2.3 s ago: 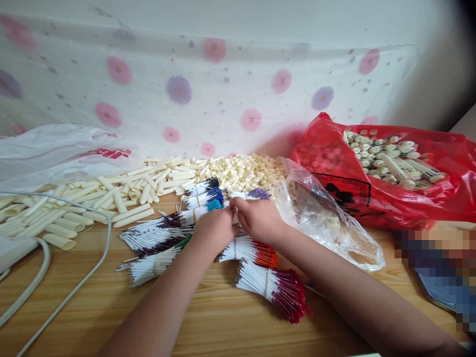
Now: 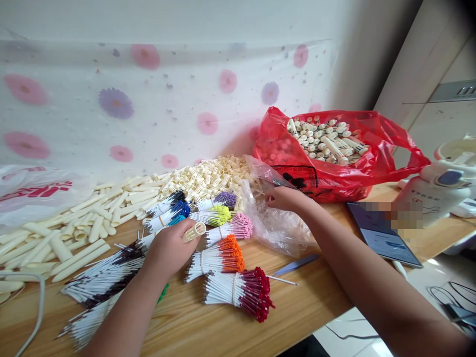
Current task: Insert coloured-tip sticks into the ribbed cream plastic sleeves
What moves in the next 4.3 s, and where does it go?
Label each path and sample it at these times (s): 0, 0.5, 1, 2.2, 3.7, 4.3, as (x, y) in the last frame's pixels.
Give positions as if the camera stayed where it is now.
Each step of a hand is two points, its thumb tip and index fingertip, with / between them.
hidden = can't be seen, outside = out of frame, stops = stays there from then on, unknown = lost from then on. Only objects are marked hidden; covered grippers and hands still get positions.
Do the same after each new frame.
ribbed cream plastic sleeve: (194, 232) (195, 235) (205, 257) (185, 246) (193, 259) (193, 244)
left hand: (197, 232)/(195, 234) (200, 235)/(199, 236) (221, 246)/(220, 242) (210, 239)/(210, 236) (210, 240)/(215, 239) (210, 234)/(213, 235)
right hand: (268, 205)/(268, 202) (267, 198)/(270, 199) (222, 248)/(216, 248) (232, 224)/(236, 222) (228, 224)/(238, 240) (231, 220)/(239, 234)

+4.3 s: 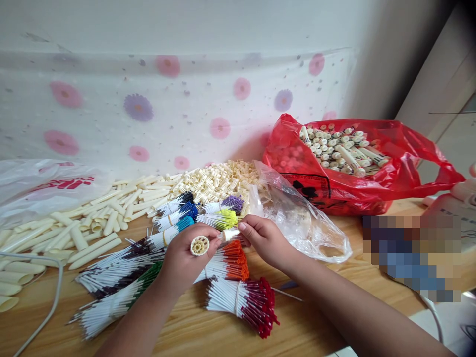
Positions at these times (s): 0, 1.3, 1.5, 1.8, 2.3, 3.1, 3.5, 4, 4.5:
ribbed cream plastic sleeve: (199, 246) (205, 236) (207, 237) (206, 239) (205, 236) (205, 237) (204, 238) (204, 241) (211, 257)
right hand: (239, 225)/(246, 240) (238, 225)/(244, 239) (237, 225)/(244, 240) (237, 226)/(244, 239) (238, 225)/(244, 240) (235, 231)/(239, 240) (233, 234)/(235, 239) (232, 238)/(244, 249) (233, 238)/(248, 250)

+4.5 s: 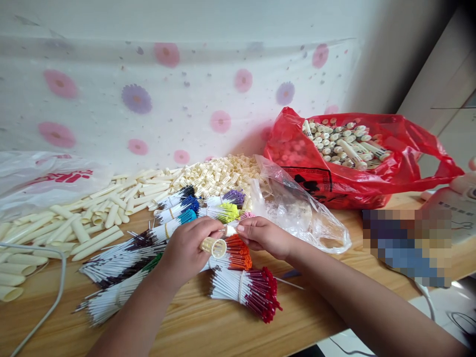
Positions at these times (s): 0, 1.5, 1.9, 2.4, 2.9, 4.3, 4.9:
ribbed cream plastic sleeve: (214, 247) (221, 240) (222, 244) (222, 241) (237, 277) (222, 239) (202, 240)
white stick with dark red tip: hidden hidden hidden hidden hidden (245, 228) (269, 233)
left hand: (219, 232)/(223, 233) (227, 244)/(221, 247) (226, 252)/(221, 253) (224, 244)/(220, 246) (239, 288)/(240, 290) (230, 245)/(222, 253) (216, 230)/(211, 224)
right hand: (237, 228)/(251, 240) (248, 224)/(262, 226) (240, 232)/(246, 232) (261, 279)/(260, 274) (270, 293)/(272, 298) (235, 235)/(231, 227) (255, 235)/(249, 242)

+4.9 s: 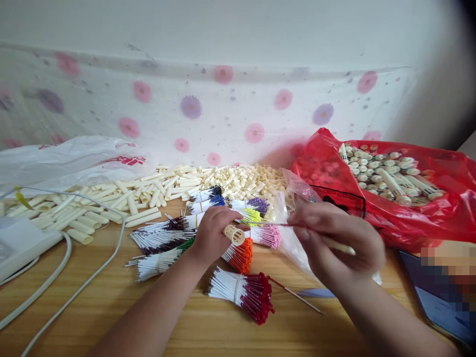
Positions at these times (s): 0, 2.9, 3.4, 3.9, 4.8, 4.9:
ribbed cream plastic sleeve: (234, 234) hidden hidden (218, 229) (217, 231) (219, 233)
white stick with dark red tip: (312, 235) hidden hidden (237, 246) (232, 248) (230, 254)
right hand: (295, 235)/(298, 237) (229, 233)/(225, 240) (227, 239)/(226, 243) (229, 242)/(224, 235) (230, 245)/(225, 244) (229, 243)/(224, 246)

